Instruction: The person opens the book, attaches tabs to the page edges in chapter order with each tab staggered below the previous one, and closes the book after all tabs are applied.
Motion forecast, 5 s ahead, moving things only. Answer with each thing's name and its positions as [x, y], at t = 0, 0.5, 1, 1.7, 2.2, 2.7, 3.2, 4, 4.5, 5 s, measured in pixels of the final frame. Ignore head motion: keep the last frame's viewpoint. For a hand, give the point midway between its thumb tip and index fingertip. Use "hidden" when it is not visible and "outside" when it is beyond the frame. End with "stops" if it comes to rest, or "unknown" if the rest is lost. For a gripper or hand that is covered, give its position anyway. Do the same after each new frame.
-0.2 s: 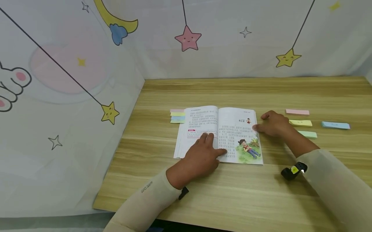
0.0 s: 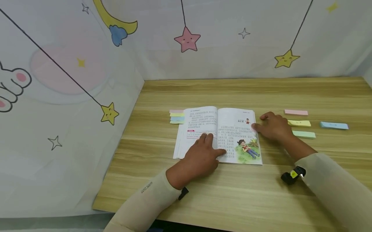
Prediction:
pink sticky tab: hidden [262, 129] [262, 129] [213, 105] [179, 122] stops
left hand: [217, 155] [217, 155] [220, 155] [205, 133] [224, 157] [222, 157] [223, 156] [223, 140] [202, 125] [219, 159]
right hand: [252, 122] [254, 128] [251, 153] [239, 146] [247, 144] [243, 155] [250, 152] [235, 156] [237, 158] [239, 154]

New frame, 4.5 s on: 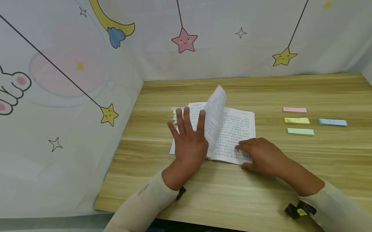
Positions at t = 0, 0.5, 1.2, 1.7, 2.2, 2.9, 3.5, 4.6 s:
left hand: [200, 125] [218, 158] [217, 155] [217, 154] [214, 145] [215, 148] stops
right hand: [236, 156] [238, 152] [251, 149] [249, 143] [243, 142] [243, 142] [243, 142] [240, 141]

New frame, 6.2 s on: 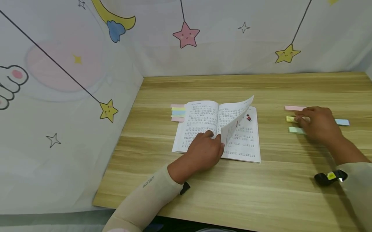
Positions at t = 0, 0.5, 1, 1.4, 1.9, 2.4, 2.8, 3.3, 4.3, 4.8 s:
yellow sticky tab: [296, 119] [296, 118] [273, 123] [264, 128] [264, 129] [264, 128] [263, 128] [262, 128] [265, 128] [267, 125]
left hand: [217, 141] [217, 141] [217, 141] [217, 141] [217, 141] [217, 142] [217, 141] [204, 121] [219, 152] [219, 151]
right hand: [290, 116] [288, 119] [264, 123] [252, 129] [251, 130] [251, 131] [252, 129] [250, 132] [263, 133] [253, 149]

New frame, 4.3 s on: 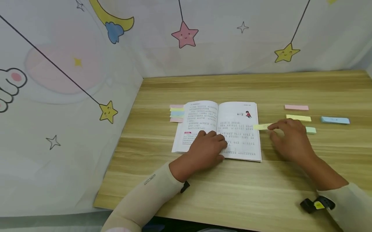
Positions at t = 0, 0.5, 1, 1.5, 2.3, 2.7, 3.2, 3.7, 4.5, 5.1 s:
yellow sticky tab: [265, 127] [267, 124] [265, 117] [262, 114] [258, 110] [245, 102] [261, 113] [264, 113] [258, 115] [173, 125]
left hand: [220, 152] [220, 151] [222, 150] [220, 143] [222, 141] [224, 139] [223, 141] [224, 144] [218, 135] [201, 131]
right hand: [263, 132] [253, 149] [247, 150] [251, 148] [251, 146] [248, 147] [248, 143] [251, 142] [249, 145] [250, 147]

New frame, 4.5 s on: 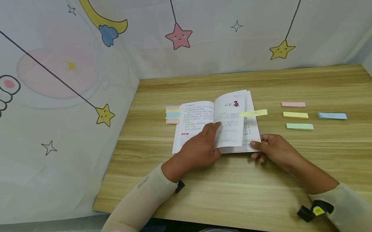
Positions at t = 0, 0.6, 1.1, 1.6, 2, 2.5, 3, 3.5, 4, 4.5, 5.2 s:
yellow sticky tab: [253, 113] [170, 126] [174, 124] stops
blue sticky tab: [332, 115] [332, 115] [332, 115] [327, 115] [323, 115] [324, 114] [321, 115] [280, 125] [263, 130] [263, 130] [260, 131]
left hand: [215, 135] [198, 132] [218, 152] stops

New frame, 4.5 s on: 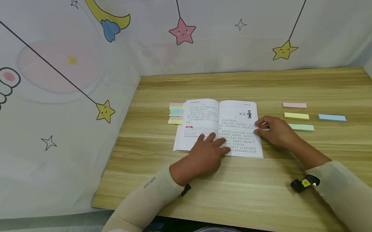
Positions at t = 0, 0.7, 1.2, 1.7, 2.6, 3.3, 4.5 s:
yellow sticky tab: [175, 122] [175, 122] [175, 122] [175, 122] [177, 123] [222, 74] [269, 125]
right hand: [251, 129] [253, 127] [258, 120] [251, 136] [244, 155] [245, 148] [259, 147]

